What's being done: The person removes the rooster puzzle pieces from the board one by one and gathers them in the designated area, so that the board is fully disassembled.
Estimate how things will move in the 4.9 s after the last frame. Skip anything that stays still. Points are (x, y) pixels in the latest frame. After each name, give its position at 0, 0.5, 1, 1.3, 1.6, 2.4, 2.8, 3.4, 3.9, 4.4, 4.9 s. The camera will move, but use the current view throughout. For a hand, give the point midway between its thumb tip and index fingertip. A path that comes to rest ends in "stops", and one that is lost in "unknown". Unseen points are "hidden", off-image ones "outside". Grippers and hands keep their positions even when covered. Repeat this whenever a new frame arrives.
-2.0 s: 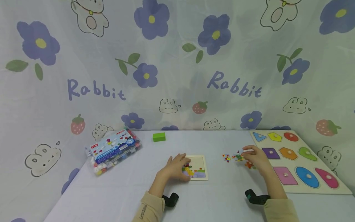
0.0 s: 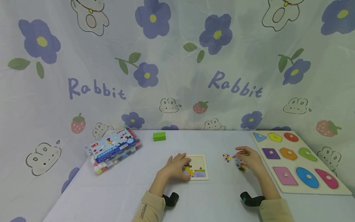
dark purple and green puzzle piece: (188, 167) (188, 167) (188, 167) (188, 167) (188, 167) (188, 167) (187, 166) (194, 162) (210, 161) (224, 158) (232, 158)
right hand: (235, 153) (227, 153) (212, 155) (205, 156) (198, 159) (185, 168) (185, 167) (193, 162) (209, 161) (224, 157) (233, 155)

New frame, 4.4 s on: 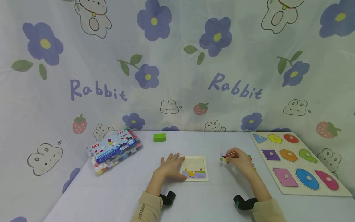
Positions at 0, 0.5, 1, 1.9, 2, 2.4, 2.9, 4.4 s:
dark purple and green puzzle piece: (224, 158) (232, 159) (231, 166) stops
lavender and green corner puzzle piece: (200, 175) (200, 175) (200, 175) (200, 175) (200, 175) (200, 175) (200, 174) (224, 168)
right hand: (225, 158) (233, 156) (231, 165) (220, 160) (217, 161) (205, 168) (199, 175) (221, 167)

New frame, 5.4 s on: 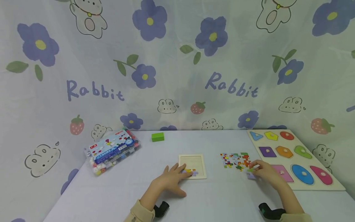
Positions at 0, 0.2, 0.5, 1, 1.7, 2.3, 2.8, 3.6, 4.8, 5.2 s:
yellow and lavender edge puzzle piece: (194, 173) (194, 173) (194, 173) (194, 173) (194, 173) (194, 173) (192, 173) (198, 164) (233, 161) (241, 166)
right hand: (250, 171) (251, 173) (251, 172) (240, 163) (216, 162) (200, 170) (191, 177) (198, 165) (233, 163) (243, 168)

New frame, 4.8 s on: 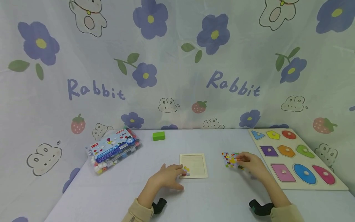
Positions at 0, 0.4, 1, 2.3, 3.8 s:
yellow and lavender edge puzzle piece: (234, 160) (243, 165) (242, 173) hidden (243, 173)
right hand: (234, 162) (244, 167) (244, 173) (211, 161) (183, 170)

